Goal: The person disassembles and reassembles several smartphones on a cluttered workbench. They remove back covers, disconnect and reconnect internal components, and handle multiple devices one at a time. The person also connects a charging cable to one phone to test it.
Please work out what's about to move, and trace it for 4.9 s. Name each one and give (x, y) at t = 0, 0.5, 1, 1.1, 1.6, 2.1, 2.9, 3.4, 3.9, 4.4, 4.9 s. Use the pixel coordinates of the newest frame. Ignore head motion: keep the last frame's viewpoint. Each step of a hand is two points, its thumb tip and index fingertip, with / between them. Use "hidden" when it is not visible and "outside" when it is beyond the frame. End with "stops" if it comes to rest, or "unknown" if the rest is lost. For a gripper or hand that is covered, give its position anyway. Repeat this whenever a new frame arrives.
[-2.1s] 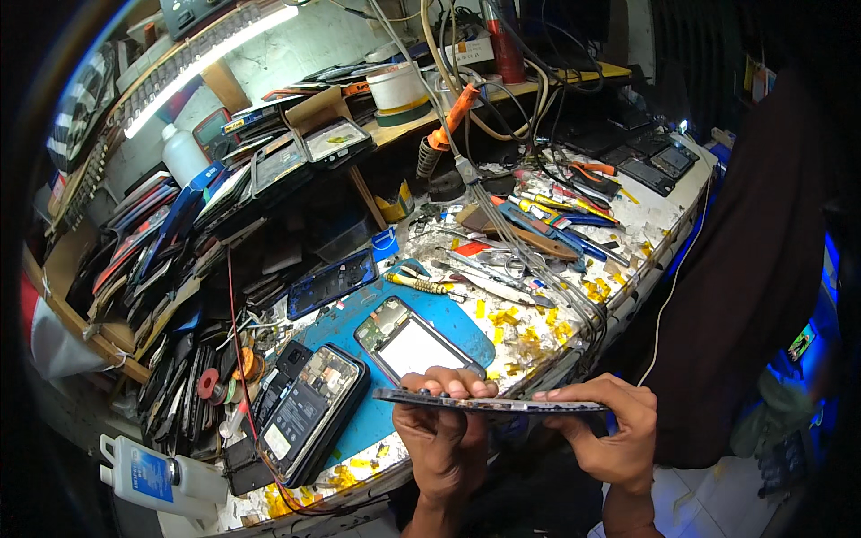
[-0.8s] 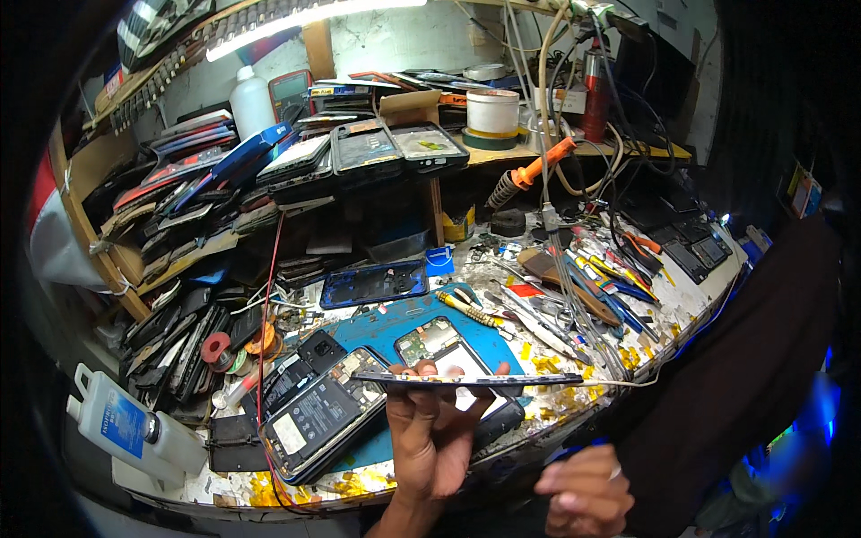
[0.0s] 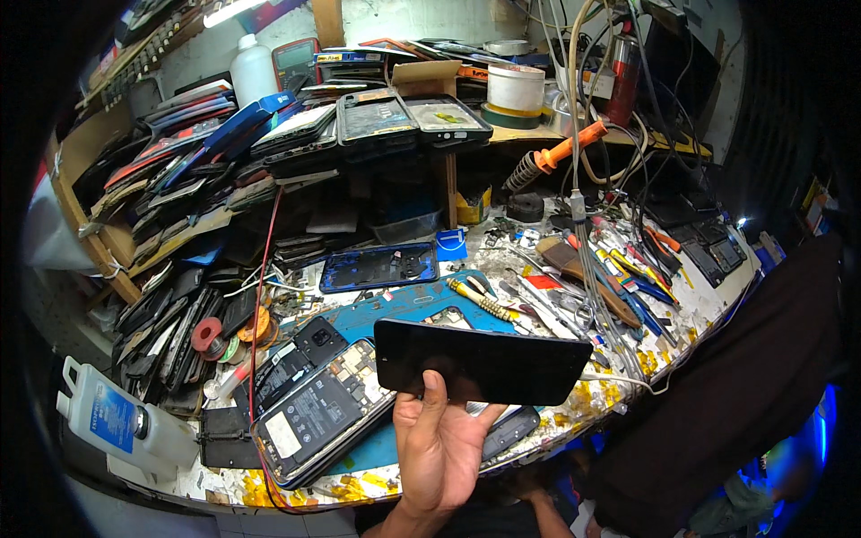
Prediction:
black smartphone without back cover: (480, 363) (478, 361) (478, 361) (478, 361) (475, 364) (481, 373) (480, 408) (482, 408) (495, 424) (485, 410) (450, 349)
left hand: (426, 374)/(446, 349) (442, 378)/(447, 344) (432, 380)/(435, 345) (429, 381)/(435, 345) (431, 379)/(425, 339) (432, 381)/(439, 345) (422, 419)/(420, 386) (421, 417)/(422, 389) (452, 434)/(434, 394) (503, 438)/(453, 370) (498, 363)/(441, 325)
right hand: (499, 484)/(505, 479) (498, 486)/(504, 484) (494, 486)/(503, 482) (493, 484)/(501, 481) (494, 483)/(500, 481) (497, 482)/(502, 479) (500, 477)/(504, 474) (543, 501)/(555, 485) (520, 441)/(537, 418) (529, 430)/(542, 413) (506, 368)/(507, 343)

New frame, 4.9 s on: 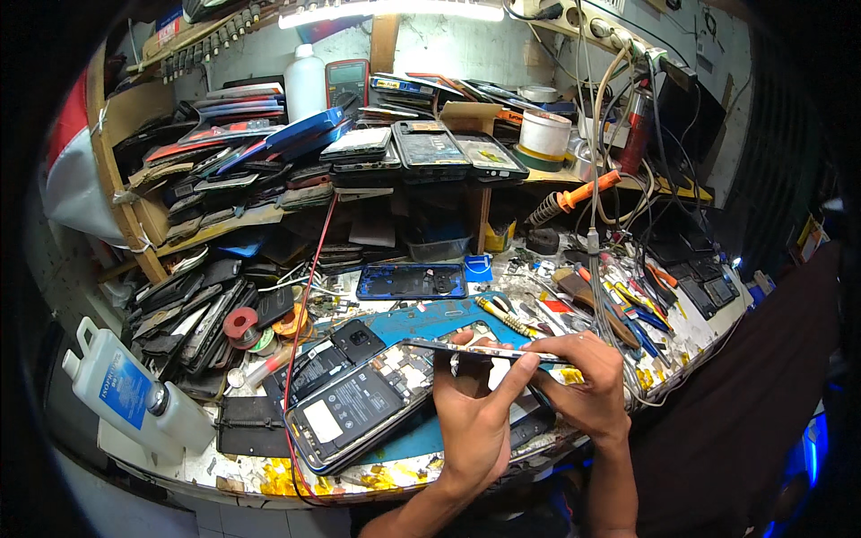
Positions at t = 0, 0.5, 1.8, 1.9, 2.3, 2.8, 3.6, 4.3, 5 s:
black smartphone without back cover: (484, 352) (500, 366) (505, 354) (503, 355) (502, 357) (507, 358) (516, 357) (523, 358) (506, 360)
left hand: (527, 364)/(477, 332) (538, 392)/(468, 329) (532, 407)/(464, 334) (532, 405)/(464, 334) (531, 402)/(464, 336) (532, 405)/(467, 337) (545, 411)/(477, 336) (546, 412)/(480, 337) (533, 407)/(465, 336)
right hand: (529, 372)/(533, 348) (545, 370)/(553, 356) (545, 368)/(559, 353) (545, 369)/(559, 354) (544, 371)/(557, 356) (549, 369)/(559, 354) (559, 366)/(569, 356) (555, 365)/(570, 354) (553, 369)/(561, 356)

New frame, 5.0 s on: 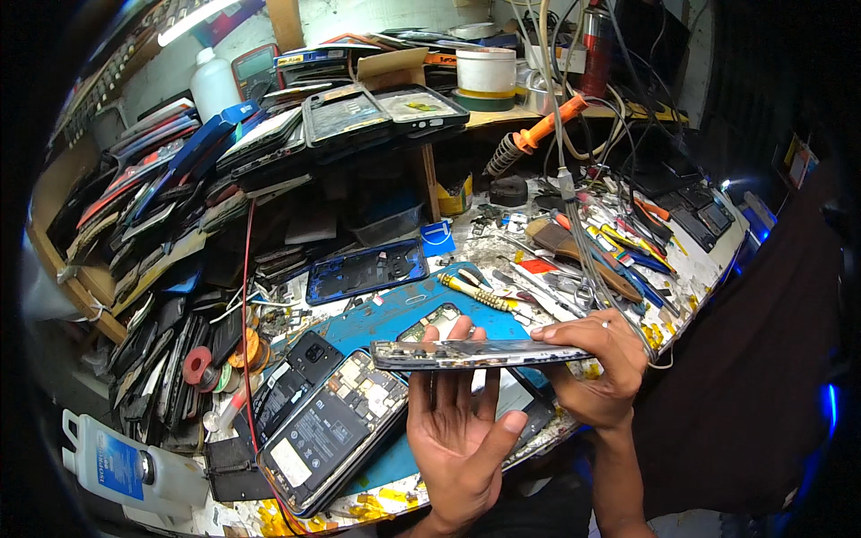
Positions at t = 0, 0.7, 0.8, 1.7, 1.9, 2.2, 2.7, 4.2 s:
black smartphone without back cover: (482, 354) (472, 363) (471, 364) (473, 363) (471, 363) (469, 363) (470, 364) (485, 394)
right hand: (543, 350)/(550, 337) (535, 362)/(545, 339) (535, 363)/(545, 339) (533, 361)/(546, 339) (533, 361)/(546, 339) (532, 361)/(544, 340) (532, 361)/(544, 340) (561, 378)/(562, 367)

